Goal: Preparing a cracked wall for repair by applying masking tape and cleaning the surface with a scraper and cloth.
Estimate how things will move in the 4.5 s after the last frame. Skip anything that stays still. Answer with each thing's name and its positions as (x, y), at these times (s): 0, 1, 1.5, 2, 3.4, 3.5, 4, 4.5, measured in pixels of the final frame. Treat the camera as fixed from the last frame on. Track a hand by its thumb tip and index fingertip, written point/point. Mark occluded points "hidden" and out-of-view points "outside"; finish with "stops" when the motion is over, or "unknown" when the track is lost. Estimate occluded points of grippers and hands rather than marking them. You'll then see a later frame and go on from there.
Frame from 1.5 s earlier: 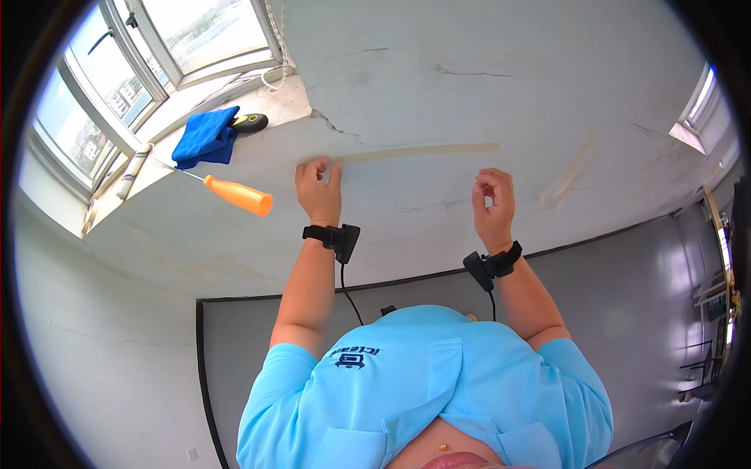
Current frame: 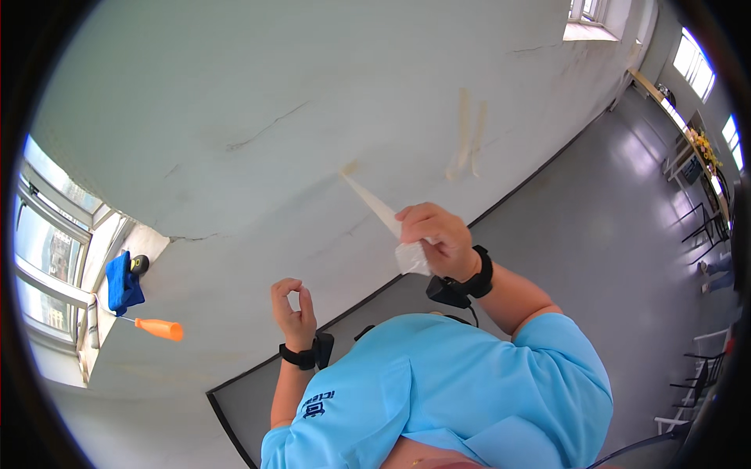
long masking tape strip: (381, 211) (454, 101) (440, 126) stops
masking tape strip: hidden hidden hidden hidden (148, 387) (148, 387) (139, 367) (176, 407)
left hand: (302, 289)/(299, 284) (337, 320)/(334, 318) (354, 311)/(354, 308) (385, 312)/(380, 305) (177, 401)/(180, 399) (169, 404)/(170, 401) (141, 367)/(141, 373) (171, 402)/(175, 399)
right hand: (408, 240)/(403, 239) (429, 93)/(441, 98) (438, 125)/(443, 126) (467, 198)/(467, 198) (449, 236)/(446, 232) (446, 249)/(444, 245) (435, 289)/(436, 279) (361, 317)/(360, 307)

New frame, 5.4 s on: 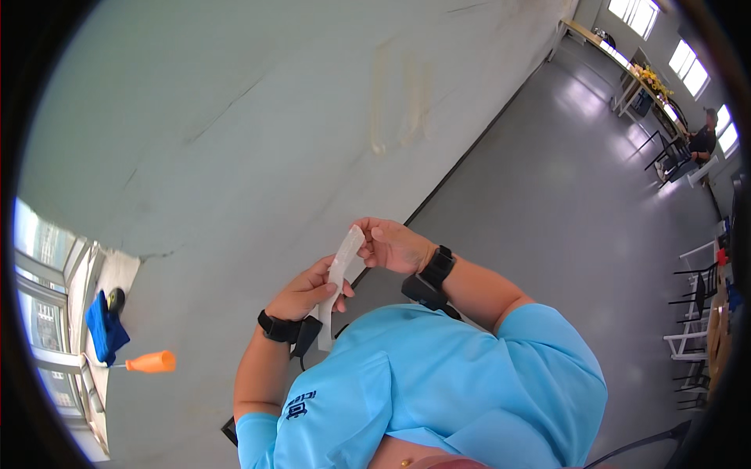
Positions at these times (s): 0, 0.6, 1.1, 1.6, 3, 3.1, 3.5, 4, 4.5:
masking tape strip: (337, 276) (373, 216) (357, 201) (330, 145) (315, 132) stops
paint roller with orange handle: (117, 366) (117, 366) (117, 366) (117, 366) (117, 366) (117, 366) (108, 399) (119, 443) (127, 459)
left hand: (333, 284)/(344, 258) (338, 233)/(340, 218) (333, 260)/(343, 262) (338, 215)/(352, 218) (165, 378)/(163, 368) (146, 379)/(146, 367) (130, 355)/(127, 345) (161, 401)/(151, 394) (171, 415)/(156, 410)
right hand: (372, 235)/(352, 230) (413, 172)/(403, 177) (397, 117)/(384, 121) (323, 68)/(333, 62) (210, 226)/(208, 224) (180, 282)/(173, 272) (136, 346)/(114, 335) (132, 327)/(108, 315) (113, 302)/(97, 299)

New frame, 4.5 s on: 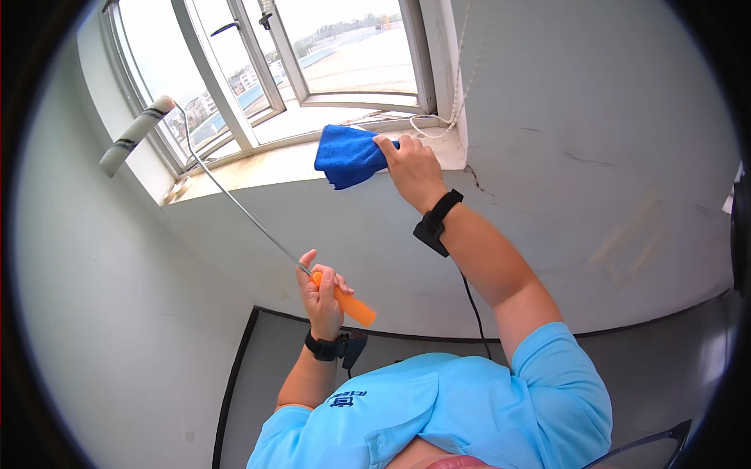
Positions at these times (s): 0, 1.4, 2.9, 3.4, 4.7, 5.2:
paint roller with orange handle: (264, 232) (692, 292) (708, 342) (700, 345) (710, 290) (701, 288)
blue cloth: (351, 155) (664, 368) (711, 359) (704, 347) (698, 309) (675, 358)
scraper with black and yellow handle: hidden (653, 341) (703, 347) (697, 343) (704, 305) (665, 357)
left hand: (328, 270)/(318, 250) (607, 375)/(626, 353) (643, 398)/(645, 389) (661, 418)/(662, 412) (687, 292)/(685, 289) (673, 319)/(672, 298)
right hand: (394, 157)/(385, 139) (640, 362)/(644, 349) (701, 347)/(700, 345) (698, 347)/(696, 344) (708, 308)/(699, 310) (667, 361)/(661, 357)

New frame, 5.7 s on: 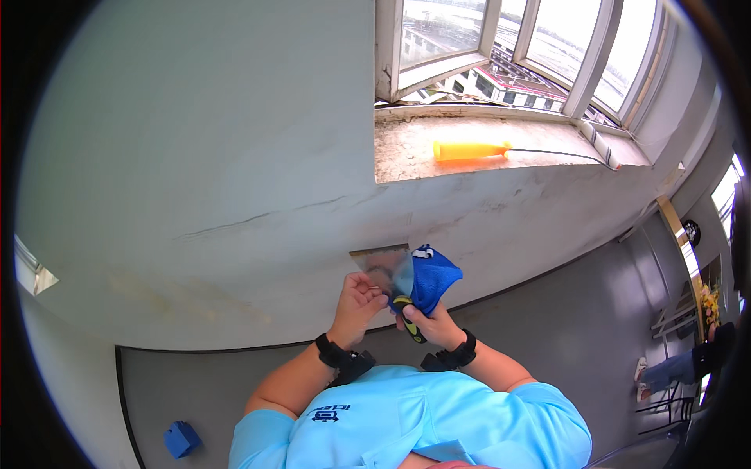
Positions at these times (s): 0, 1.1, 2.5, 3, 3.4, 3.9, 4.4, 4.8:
blue cloth: (431, 277) (223, 316) (143, 301) (136, 292) (137, 291) (140, 277) (203, 224) (204, 262)
scraper with black and yellow handle: (397, 297) (269, 365) (424, 160) stops
left hand: (385, 301)/(376, 278) (219, 324)/(235, 315) (129, 311)/(124, 293) (125, 302)/(116, 285) (125, 301)/(114, 283) (143, 278)/(129, 265) (250, 235)/(207, 201) (202, 278)/(195, 251)
right hand: (403, 309)/(397, 305) (281, 381)/(272, 360) (432, 178)/(437, 151) (427, 190)/(442, 160) (457, 186)/(474, 156) (482, 249)/(492, 226) (358, 289)/(365, 255) (240, 288)/(246, 229)

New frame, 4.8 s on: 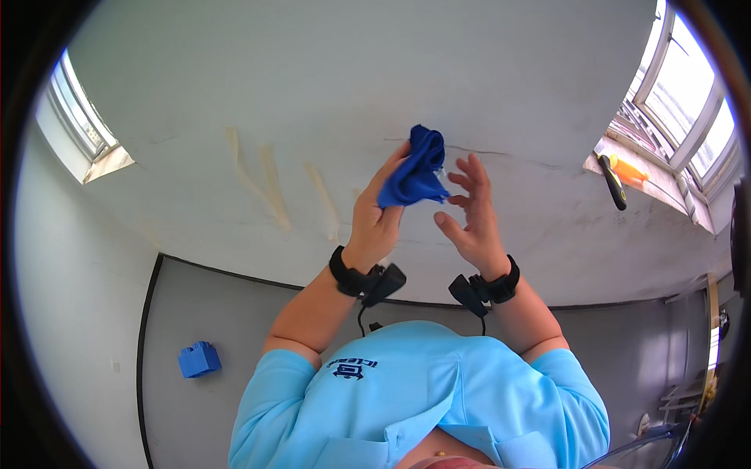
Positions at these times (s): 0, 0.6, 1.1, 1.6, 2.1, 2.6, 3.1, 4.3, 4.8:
blue cloth: (417, 170) (401, 239) (415, 239) (441, 249) (405, 255) (407, 263) (390, 248) (417, 266) (463, 269)
left hand: (404, 186)/(412, 156) (355, 207)/(397, 207) (355, 213)/(408, 217) (372, 225)/(405, 235) (377, 222)/(411, 234) (390, 244)/(394, 232) (380, 235)/(392, 234) (407, 255)/(416, 241) (411, 239)/(401, 206)
right hand: (440, 209)/(471, 157) (424, 225)/(431, 219) (463, 205)/(457, 199) (523, 209)/(513, 204) (442, 251)/(419, 245) (465, 254)/(416, 251) (445, 255)/(441, 246) (451, 270)/(433, 253) (491, 263)/(479, 255)

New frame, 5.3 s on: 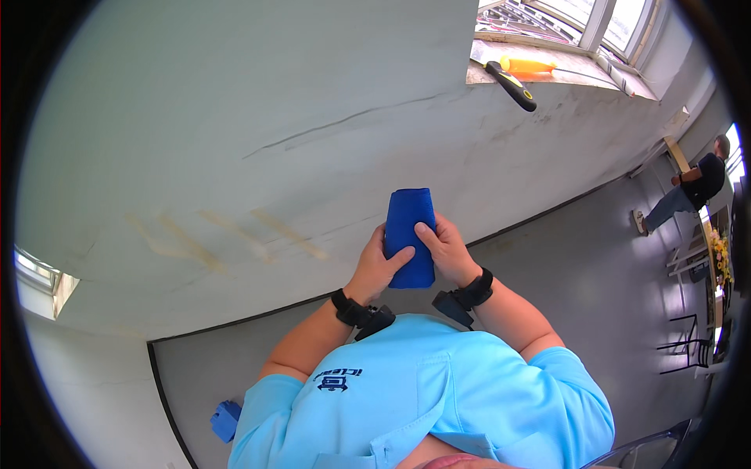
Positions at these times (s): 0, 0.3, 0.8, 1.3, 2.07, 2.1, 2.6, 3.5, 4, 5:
blue cloth: (410, 238) (416, 240) (408, 238) (415, 236) (456, 102) (449, 95) (453, 93) (425, 17) (292, 46) (265, 186)
left hand: (412, 247)/(400, 221) (414, 249)/(413, 229) (400, 245)/(400, 223) (400, 231)/(391, 209) (343, 244)/(353, 224) (331, 250)/(341, 231) (277, 265)/(284, 248) (213, 271)/(216, 254) (184, 274)/(185, 260) (190, 281)/(192, 269)
right hand: (423, 221)/(408, 211) (430, 224)/(422, 206) (436, 213)/(452, 180) (427, 234)/(430, 223) (444, 128)/(462, 93) (435, 121)/(454, 85) (440, 115)/(449, 89) (407, 38)/(430, 2) (310, 83)/(276, 54) (269, 203)/(247, 194)

